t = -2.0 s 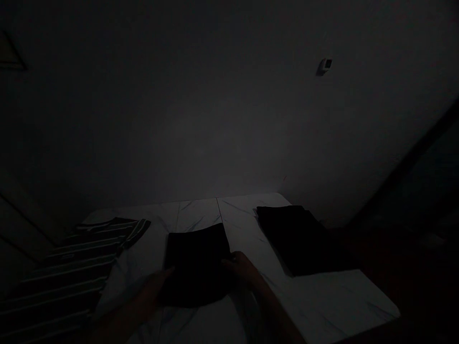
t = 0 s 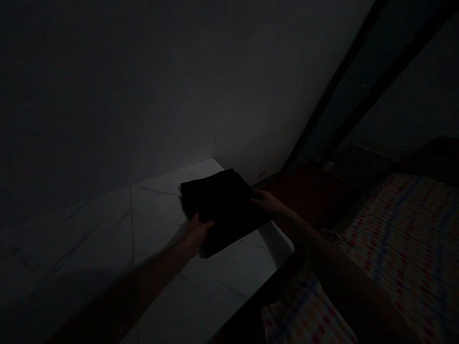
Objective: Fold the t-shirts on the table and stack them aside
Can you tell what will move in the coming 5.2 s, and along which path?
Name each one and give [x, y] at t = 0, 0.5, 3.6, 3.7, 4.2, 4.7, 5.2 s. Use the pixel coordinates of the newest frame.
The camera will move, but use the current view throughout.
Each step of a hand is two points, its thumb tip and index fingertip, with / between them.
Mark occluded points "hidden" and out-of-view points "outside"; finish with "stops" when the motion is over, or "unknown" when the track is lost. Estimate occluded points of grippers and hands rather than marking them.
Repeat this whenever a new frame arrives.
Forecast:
dark striped t-shirt: hidden hidden outside outside [42, 313] [63, 269] [44, 285]
left hand: [215, 219]/[209, 214] [209, 227]/[206, 223] unknown
right hand: [249, 201]/[248, 198] [258, 197]/[257, 196] [119, 204]/[121, 194] [134, 211]/[133, 199] [142, 216]/[148, 207] [122, 213]/[131, 197] [118, 215]/[123, 199]

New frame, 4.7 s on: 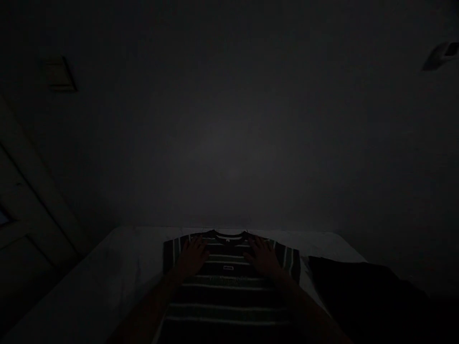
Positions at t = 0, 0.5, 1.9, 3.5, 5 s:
dark striped t-shirt: [229, 296] [230, 304] [233, 335] outside [234, 332]
left hand: [208, 252]/[208, 241] [206, 263]/[208, 248] outside outside [302, 273]/[291, 270]
right hand: [244, 253]/[249, 238] [247, 255]/[249, 239] outside outside unknown

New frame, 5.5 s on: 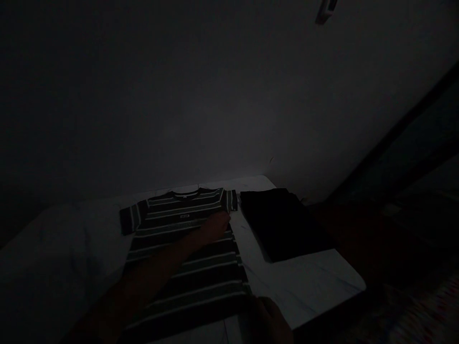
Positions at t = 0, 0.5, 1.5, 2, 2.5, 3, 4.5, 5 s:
dark striped t-shirt: [185, 252] [187, 254] [180, 268] [170, 255] [171, 255] [171, 268] [181, 263] [183, 265]
left hand: [228, 223]/[231, 221] [236, 260]/[238, 239] [149, 332]/[154, 297] [112, 254]/[110, 249] [109, 281]/[116, 276] [120, 343]/[121, 325] outside outside
right hand: [261, 321]/[245, 298] [251, 290]/[244, 269] unknown

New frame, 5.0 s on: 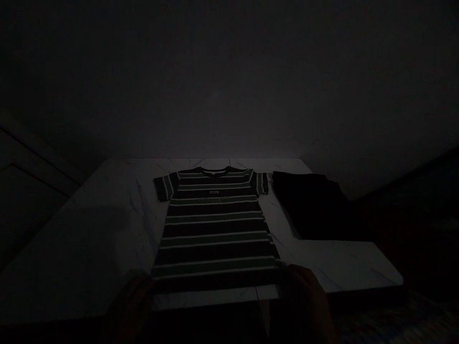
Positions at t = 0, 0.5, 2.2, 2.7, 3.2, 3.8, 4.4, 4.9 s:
dark striped t-shirt: [215, 223] [215, 224] [225, 220] [226, 220] [224, 222] [226, 220] [212, 213] [216, 214]
left hand: [147, 296]/[152, 285] [190, 252]/[193, 231] unknown
right hand: [290, 282]/[280, 268] [251, 250]/[248, 230] [205, 177]/[203, 179] [210, 180]/[211, 182] [212, 179]/[213, 177] [214, 180]/[216, 174] [239, 245]/[233, 225] [259, 250]/[251, 246]

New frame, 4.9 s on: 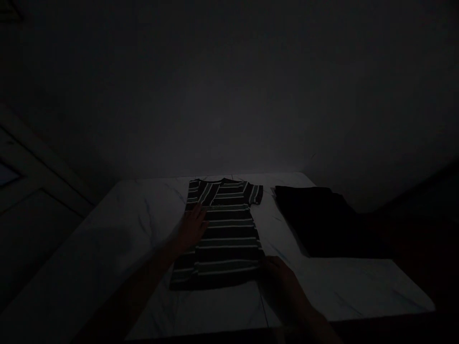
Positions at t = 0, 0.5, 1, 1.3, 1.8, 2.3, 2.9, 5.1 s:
left hand: [207, 222]/[206, 209] [207, 269]/[211, 247] [193, 258]/[199, 239] [196, 254]/[194, 234] [200, 272]/[201, 250] [189, 299]/[198, 278] [229, 284]/[237, 256] unknown
right hand: [265, 268]/[256, 264] [272, 281]/[262, 272] [234, 247]/[222, 233] [177, 216]/[178, 202] [183, 199]/[187, 188] [190, 216]/[189, 199] [258, 281]/[254, 260] unknown

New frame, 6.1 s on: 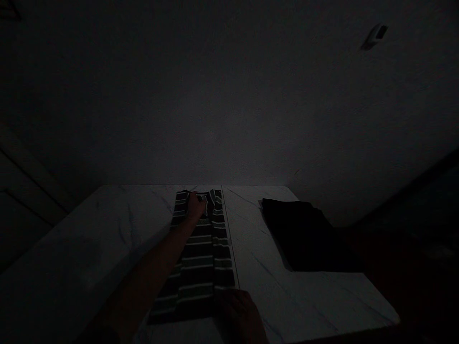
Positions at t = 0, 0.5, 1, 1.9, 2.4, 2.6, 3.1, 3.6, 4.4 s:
dark striped t-shirt: [196, 249] [199, 243] [201, 234] [200, 234] [200, 235] [199, 239] [200, 241] [199, 249] [199, 249]
left hand: [206, 200]/[201, 190] [213, 251]/[214, 233] [204, 198]/[202, 200] [200, 203]/[198, 192] [195, 210]/[195, 197] [195, 211]/[196, 199] [200, 222]/[203, 221] [222, 251]/[218, 255] [215, 248]/[213, 250]
right hand: [219, 318]/[214, 300] [226, 203]/[223, 202] [214, 190]/[214, 195] [212, 192]/[213, 194] [210, 191]/[213, 192] [209, 192]/[212, 193] [211, 189]/[213, 191] [213, 206]/[209, 200] [206, 206]/[206, 197]

